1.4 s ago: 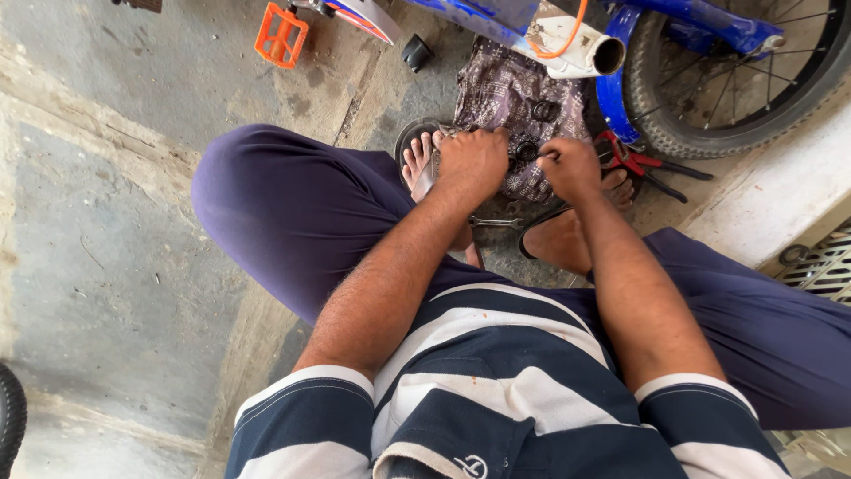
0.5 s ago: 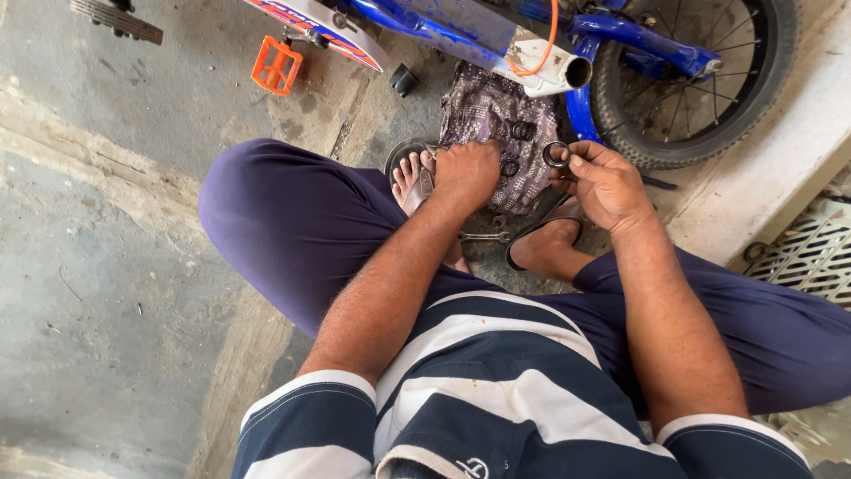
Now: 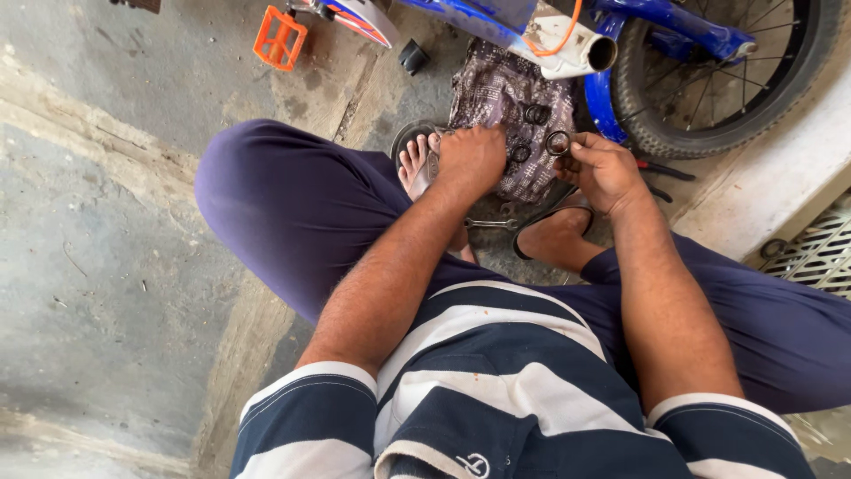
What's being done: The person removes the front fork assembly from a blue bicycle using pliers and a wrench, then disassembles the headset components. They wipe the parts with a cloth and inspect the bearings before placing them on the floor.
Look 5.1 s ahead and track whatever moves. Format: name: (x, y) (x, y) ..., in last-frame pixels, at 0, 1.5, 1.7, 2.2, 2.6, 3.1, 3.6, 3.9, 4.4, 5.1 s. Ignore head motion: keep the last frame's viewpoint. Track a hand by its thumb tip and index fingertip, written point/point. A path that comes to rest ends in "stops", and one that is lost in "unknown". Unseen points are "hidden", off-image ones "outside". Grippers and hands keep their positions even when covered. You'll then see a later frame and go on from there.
black metal headset bearing ring: (557, 142) (595, 164) (605, 167) (613, 178) (608, 183) (607, 183) (610, 189) (606, 190) (612, 182) (613, 182)
left hand: (491, 144)/(490, 141) (583, 161)/(589, 153) (590, 163)/(595, 162) (590, 197)/(628, 156) (585, 195)/(626, 162) (580, 197)/(625, 163) (594, 212)/(631, 170) (594, 217)/(624, 177) (597, 208)/(626, 158) (604, 212)/(622, 159)
right hand: (571, 141)/(562, 138) (615, 170)/(605, 165) (635, 169)/(615, 166) (644, 183)/(624, 175) (632, 193)/(618, 186) (635, 192)/(620, 185) (639, 189)/(615, 188) (634, 188)/(612, 176) (623, 191)/(635, 170) (631, 187)/(638, 171)

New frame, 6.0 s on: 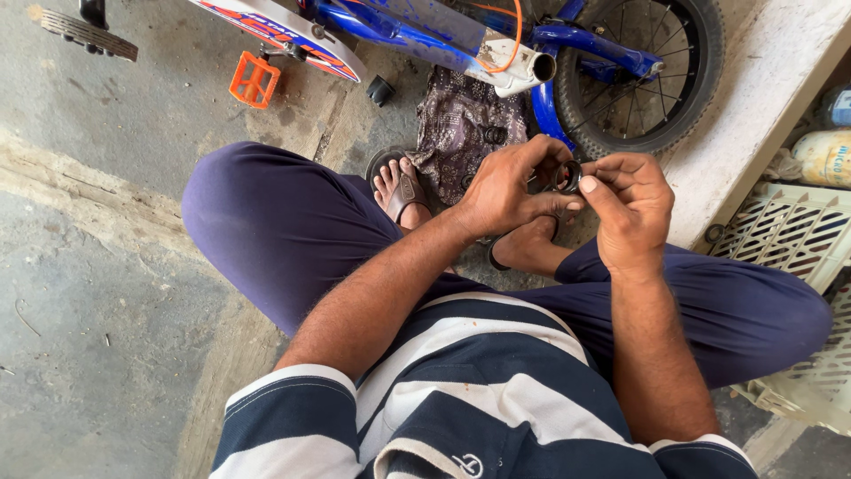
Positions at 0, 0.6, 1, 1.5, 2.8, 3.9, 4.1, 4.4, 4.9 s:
left hand: (576, 209)/(564, 157) (575, 206)/(577, 152) (565, 185)/(587, 172) (549, 169)/(581, 192) (557, 171)/(586, 171) (555, 207)/(587, 170) (556, 204)/(586, 170) (559, 204)/(584, 171) (561, 201)/(570, 174)
right hand: (590, 180)/(604, 162) (594, 180)/(609, 161) (591, 185)/(606, 157) (584, 190)/(613, 164) (578, 190)/(607, 171) (561, 209)/(586, 166) (564, 207)/(589, 163) (567, 209)/(587, 159) (569, 207)/(596, 158)

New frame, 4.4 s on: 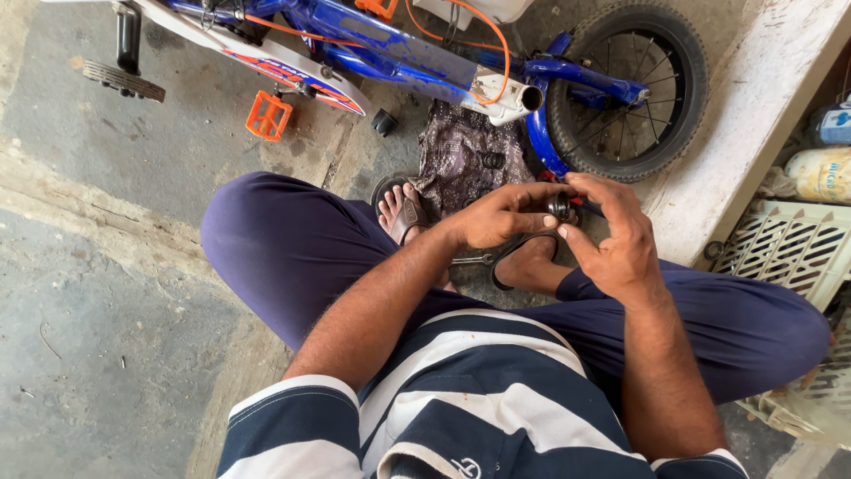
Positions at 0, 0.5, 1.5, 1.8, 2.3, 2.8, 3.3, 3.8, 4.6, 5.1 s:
black metal headset bearing ring: (561, 209) (568, 208) (565, 209) (561, 210) (510, 148) (497, 160) (498, 176) (503, 179) (472, 172) (462, 177)
left hand: (554, 224)/(577, 192) (556, 221)/(564, 195) (539, 188)/(554, 204) (546, 202)/(561, 208) (506, 154)/(506, 145) (490, 163)/(488, 159) (491, 171)/(498, 177) (492, 174)/(499, 179) (466, 171)/(466, 170) (466, 186)/(472, 165)
right hand: (561, 228)/(576, 181) (563, 226)/(586, 179) (552, 220)/(576, 191) (546, 221)/(572, 192) (520, 205)/(537, 171) (488, 227)/(491, 214) (482, 222)/(489, 219) (484, 229)/(490, 217) (553, 189)/(557, 183) (549, 191)/(552, 184)

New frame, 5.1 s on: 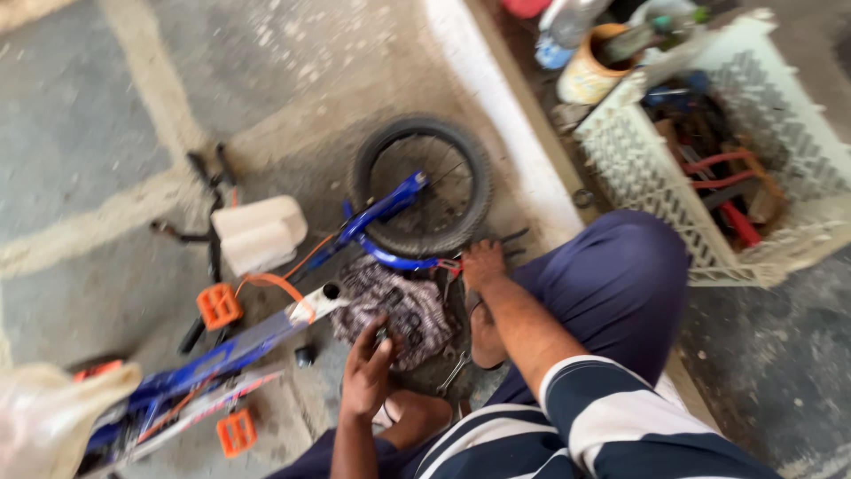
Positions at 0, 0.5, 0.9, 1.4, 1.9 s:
black metal headset bearing ring: (382, 335) (362, 342) (356, 353) (362, 357) (350, 361)
red and black pliers: (476, 257) (476, 257) (464, 258) (496, 263) (496, 264)
left hand: (386, 342)/(384, 318) (356, 345)/(363, 333) (347, 353)/(355, 343) (363, 363)/(357, 343) (328, 350)/(352, 351)
right hand: (464, 260)/(464, 250) (454, 261)/(455, 253) (447, 258)/(449, 257) (437, 265)/(437, 263) (431, 272)/(432, 263)

